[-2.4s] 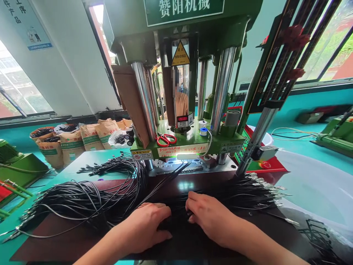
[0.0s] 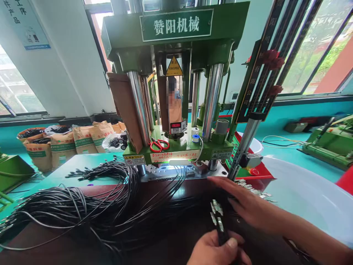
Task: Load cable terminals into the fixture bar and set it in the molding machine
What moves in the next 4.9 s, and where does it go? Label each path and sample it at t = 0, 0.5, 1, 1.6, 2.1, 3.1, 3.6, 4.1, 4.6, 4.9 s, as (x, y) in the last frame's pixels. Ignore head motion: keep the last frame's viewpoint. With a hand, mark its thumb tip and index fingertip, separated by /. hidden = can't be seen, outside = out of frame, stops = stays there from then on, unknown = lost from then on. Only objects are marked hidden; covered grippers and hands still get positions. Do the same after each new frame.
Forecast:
slotted metal fixture bar: (168, 177) (168, 177) (168, 178) (226, 202) (222, 200) (229, 205) (225, 206) (230, 208) (229, 208) (227, 209)
bunch of black cables with terminals: hidden (202, 222) (193, 222) (205, 215) (211, 220) (205, 216) (212, 219) (212, 217) (208, 216) (213, 221)
right hand: (233, 209)/(206, 189) (216, 213)/(194, 209) (185, 180)/(186, 179) (235, 205)/(225, 198) (230, 204)/(220, 197) (237, 210)/(228, 201) (235, 212)/(224, 203) (239, 214)/(230, 204) (240, 215)/(229, 207) (236, 217)/(224, 208)

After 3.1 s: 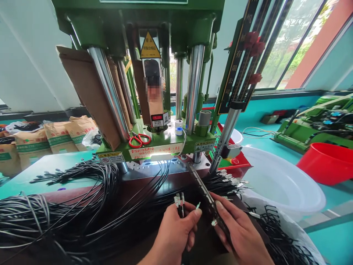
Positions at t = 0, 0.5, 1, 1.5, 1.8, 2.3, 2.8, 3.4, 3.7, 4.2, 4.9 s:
slotted metal fixture bar: (208, 199) (205, 200) (208, 202) (207, 203) (205, 203) (202, 206) (211, 209) (208, 210) (207, 211) (207, 211) (212, 213)
bunch of black cables with terminals: (185, 212) (192, 215) (191, 213) (188, 211) (193, 216) (193, 218) (197, 226) (200, 229) (200, 231) (200, 231) (204, 234)
left hand: (200, 209)/(194, 212) (208, 213)/(203, 224) (203, 216)/(200, 214) (194, 200)/(194, 210) (204, 212)/(200, 220) (203, 212)/(200, 221) (195, 218)/(192, 217) (199, 214)/(195, 218) (199, 216)/(194, 221) (198, 215)/(193, 219) (195, 217)/(192, 212)
right hand: (216, 203)/(208, 194) (214, 205)/(205, 195) (217, 206)/(210, 197) (217, 208)/(209, 200) (214, 210)/(204, 201) (209, 212)/(199, 203) (221, 212)/(212, 204) (218, 213)/(209, 204) (216, 214)/(206, 206) (215, 215)/(205, 207) (222, 215)/(212, 207)

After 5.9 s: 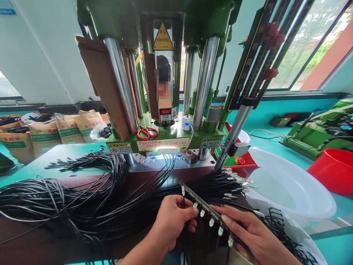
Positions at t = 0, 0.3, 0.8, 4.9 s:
slotted metal fixture bar: (211, 212) (215, 207) (214, 210) (196, 177)
bunch of black cables with terminals: (205, 232) (207, 227) (206, 230) (193, 191)
left hand: (201, 209)/(194, 208) (185, 190)/(186, 197) (191, 199)/(189, 210) unknown
right hand: (221, 218)/(208, 209) (226, 211)/(214, 204) (223, 212)/(211, 207) (174, 143)/(175, 141)

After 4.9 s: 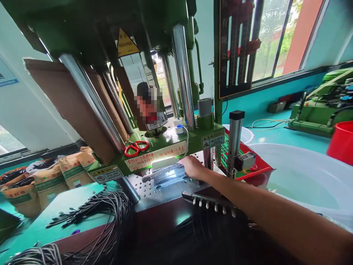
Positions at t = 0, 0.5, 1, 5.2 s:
slotted metal fixture bar: (163, 172) (164, 194) (179, 188) hidden
bunch of black cables with terminals: (215, 221) (215, 221) (215, 221) (182, 199)
right hand: (177, 166)/(178, 164) (183, 186)/(186, 187) (221, 197)/(218, 197) (175, 175)/(178, 173)

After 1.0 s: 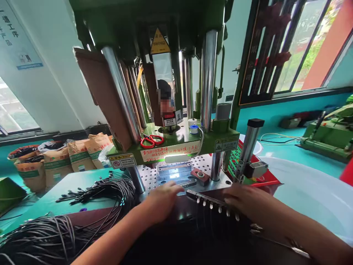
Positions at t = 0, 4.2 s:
bunch of black cables with terminals: (215, 221) (183, 197)
right hand: (225, 198)/(222, 198) (180, 172)/(182, 171)

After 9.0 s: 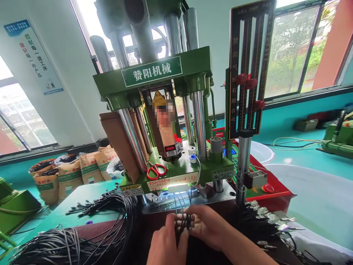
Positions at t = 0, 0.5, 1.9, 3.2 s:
bunch of black cables with molded ends: (182, 225) (170, 223) stops
right hand: (185, 211)/(182, 211) (192, 235)/(173, 220) (183, 235)/(184, 242) (189, 236)/(185, 243)

